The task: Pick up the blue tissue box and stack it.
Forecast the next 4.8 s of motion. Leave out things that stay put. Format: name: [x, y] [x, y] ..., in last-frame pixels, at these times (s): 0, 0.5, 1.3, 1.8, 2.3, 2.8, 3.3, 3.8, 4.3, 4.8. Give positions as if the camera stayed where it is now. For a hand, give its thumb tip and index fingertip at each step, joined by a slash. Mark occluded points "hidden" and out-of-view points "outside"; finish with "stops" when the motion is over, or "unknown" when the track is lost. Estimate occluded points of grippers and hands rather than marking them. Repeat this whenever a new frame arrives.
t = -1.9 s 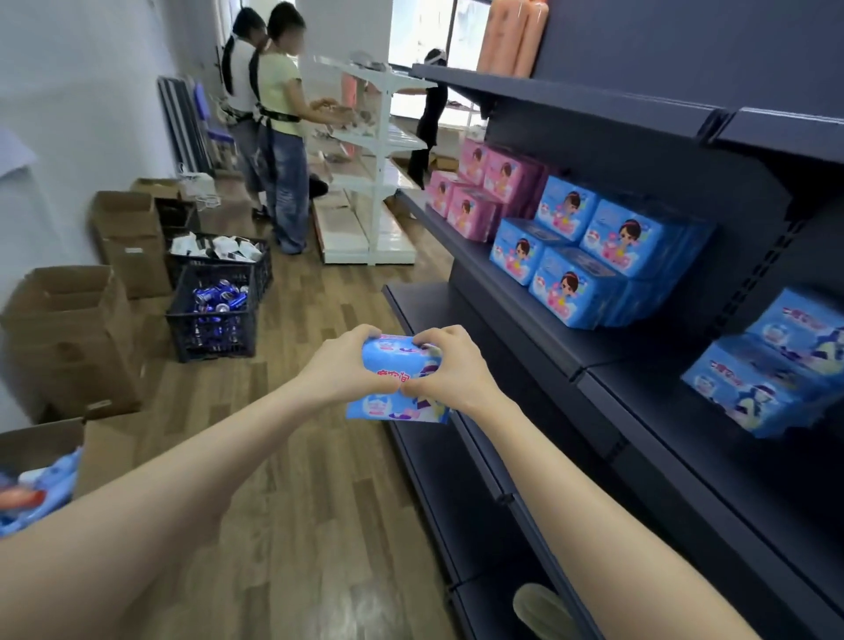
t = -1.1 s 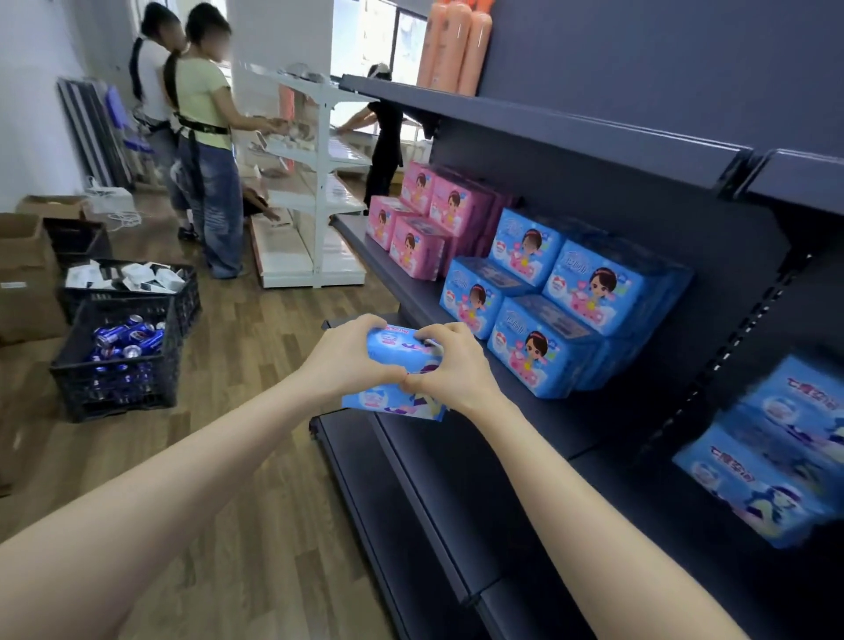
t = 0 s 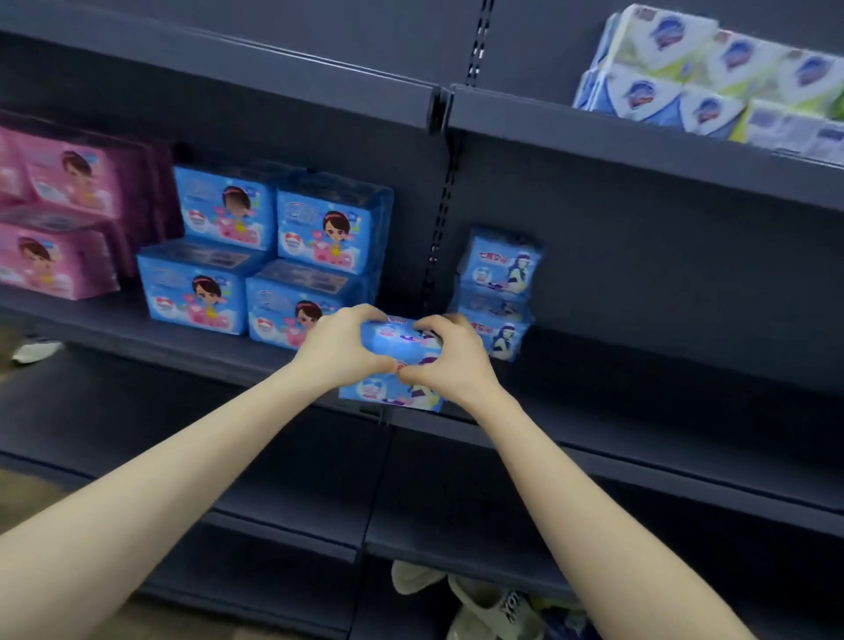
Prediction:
small blue tissue pack: [396, 363] [490, 321] [499, 283] [498, 284] [514, 292] stops
left hand: [400, 360]/[386, 312] [491, 319]/[499, 282] [493, 274]/[506, 249] [495, 273]/[504, 248] [503, 307]/[512, 273] [602, 435]/[624, 402] [826, 553]/outside outside outside outside
right hand: [400, 370]/[409, 324] [492, 331]/[510, 292] [505, 290]/[510, 258] [502, 291]/[509, 254] [530, 320]/[548, 282] [650, 465]/[675, 425] outside outside outside outside

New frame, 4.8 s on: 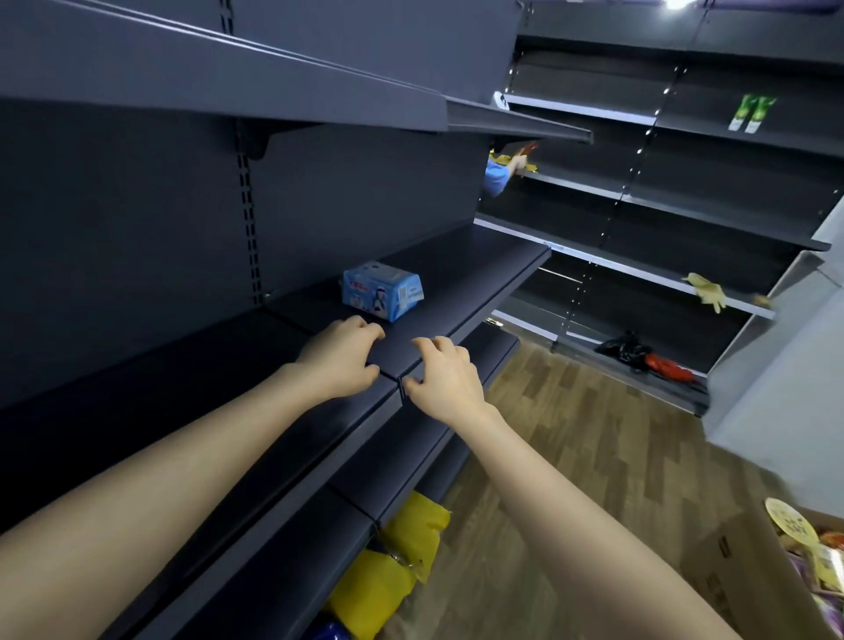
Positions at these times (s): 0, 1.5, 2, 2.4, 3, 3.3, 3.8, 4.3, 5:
small blue tissue pack: [381, 290] [369, 293] [373, 284] [361, 295] [319, 313] [241, 347] outside hidden hidden
left hand: [377, 360]/[381, 325] [355, 302]/[347, 285] [375, 305]/[324, 238] [364, 282]/[328, 232] [333, 300]/[292, 274] [266, 339]/[216, 308] outside unknown
right hand: [408, 374]/[416, 336] [377, 298]/[388, 270] [400, 258]/[388, 276] [389, 261]/[379, 288] [340, 305]/[327, 279] [254, 347]/[238, 305] outside unknown

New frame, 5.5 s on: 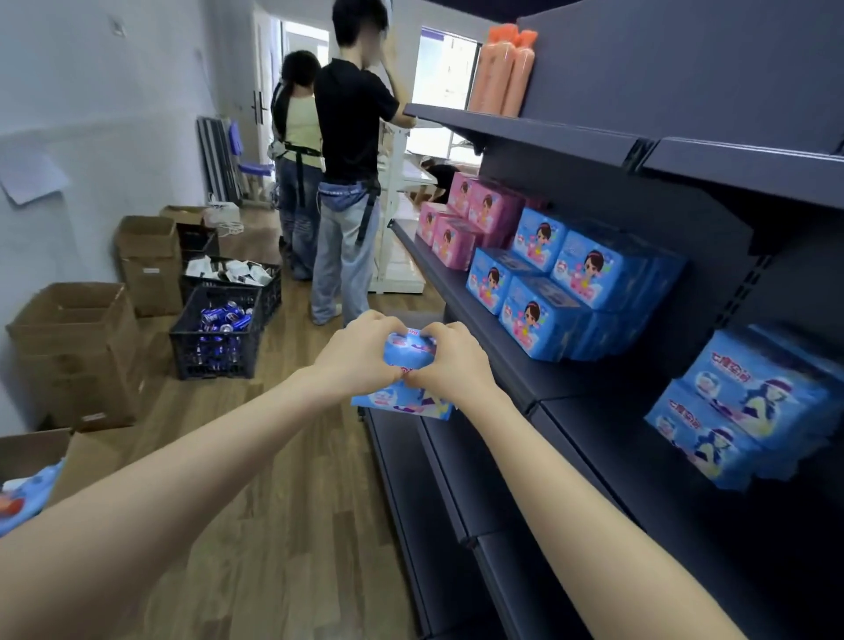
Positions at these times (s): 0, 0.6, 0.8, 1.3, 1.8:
small blue tissue pack: [406, 375] [480, 335] [530, 341] [627, 406] [660, 433]
left hand: [405, 369]/[406, 327] [483, 321]/[489, 293] [533, 328]/[542, 302] [630, 392]/[650, 382] [649, 413]/[683, 406]
right hand: [403, 369]/[419, 335] [481, 332]/[499, 309] [529, 335]/[551, 321] [629, 402]/[663, 398] [663, 436]/[710, 424]

